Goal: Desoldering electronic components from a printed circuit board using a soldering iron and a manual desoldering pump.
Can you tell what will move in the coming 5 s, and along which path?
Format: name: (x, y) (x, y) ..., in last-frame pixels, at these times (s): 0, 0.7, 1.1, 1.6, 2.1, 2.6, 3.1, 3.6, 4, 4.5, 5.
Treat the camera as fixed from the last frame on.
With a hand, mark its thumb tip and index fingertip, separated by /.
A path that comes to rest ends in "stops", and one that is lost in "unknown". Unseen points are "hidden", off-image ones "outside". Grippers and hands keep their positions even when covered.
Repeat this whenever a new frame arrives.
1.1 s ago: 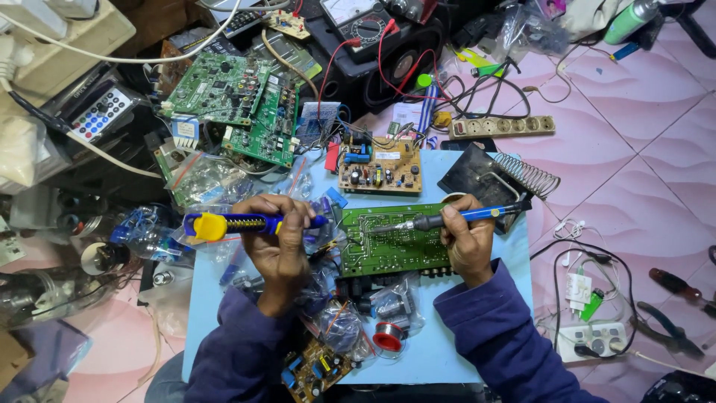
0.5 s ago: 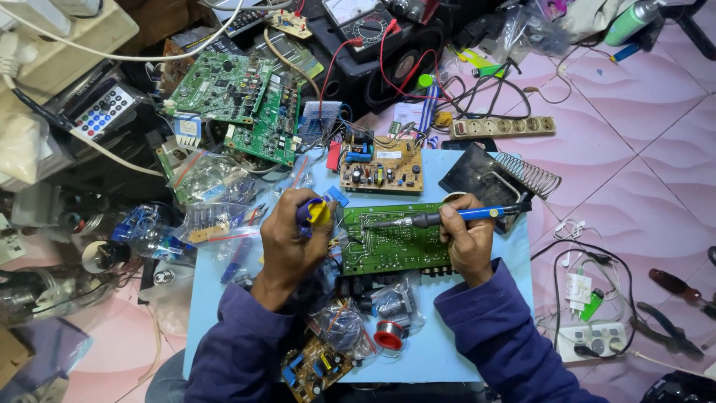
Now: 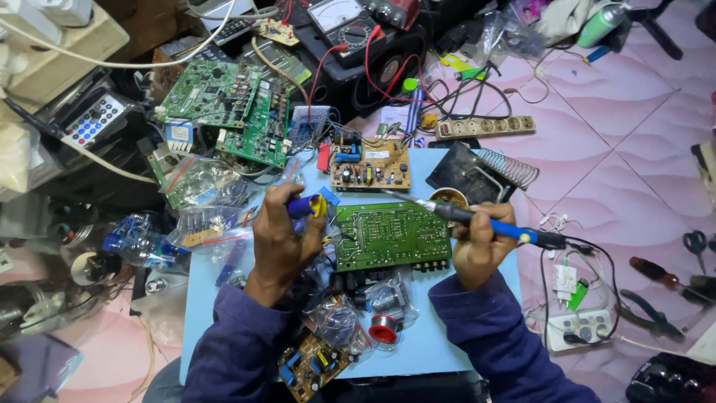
blue soldering iron: (487, 224) (585, 233) (566, 214) stops
blue and yellow desoldering pump: (305, 208) (310, 195) (323, 201) (338, 217) (304, 199) (285, 193) (280, 201) (291, 204) (285, 196) (274, 202) (275, 195)
green circuit board with red terminals: (392, 236) (392, 236) (392, 236) (391, 234) (373, 227) (379, 203) (375, 197) (381, 192) (374, 191) (361, 190) (353, 187)
left hand: (318, 204)/(300, 191) (315, 201)/(302, 190) (322, 210)/(318, 193) (343, 232)/(340, 201) (320, 215)/(317, 200) (292, 202)/(298, 223) (314, 217)/(307, 217) (325, 212)/(309, 207) (317, 202)/(299, 193) (311, 200)/(295, 192) (307, 193)/(283, 192)
right hand: (485, 213)/(477, 213) (581, 212)/(584, 220) (556, 217)/(553, 211) (407, 262)/(400, 246) (396, 238)/(389, 234) (413, 187)/(403, 186) (411, 179)/(398, 178) (418, 177)/(404, 176) (410, 176)/(396, 176) (394, 180)/(377, 173) (388, 185)/(370, 173)

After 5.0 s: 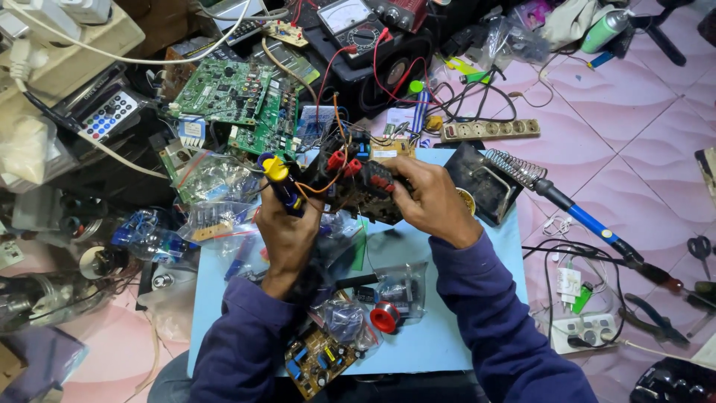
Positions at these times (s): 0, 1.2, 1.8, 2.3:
blue and yellow desoldering pump: (285, 188) (276, 194) (264, 190) (263, 190)
green circuit board with red terminals: (360, 182) (357, 183) (352, 172) (350, 167)
left hand: (316, 187)/(294, 185) (308, 185)/(307, 188) (296, 181)/(294, 183) (295, 183)/(291, 184)
right hand: (396, 180)/(379, 168) (408, 168)/(401, 145) (354, 255)/(335, 249) (449, 189)/(391, 188)

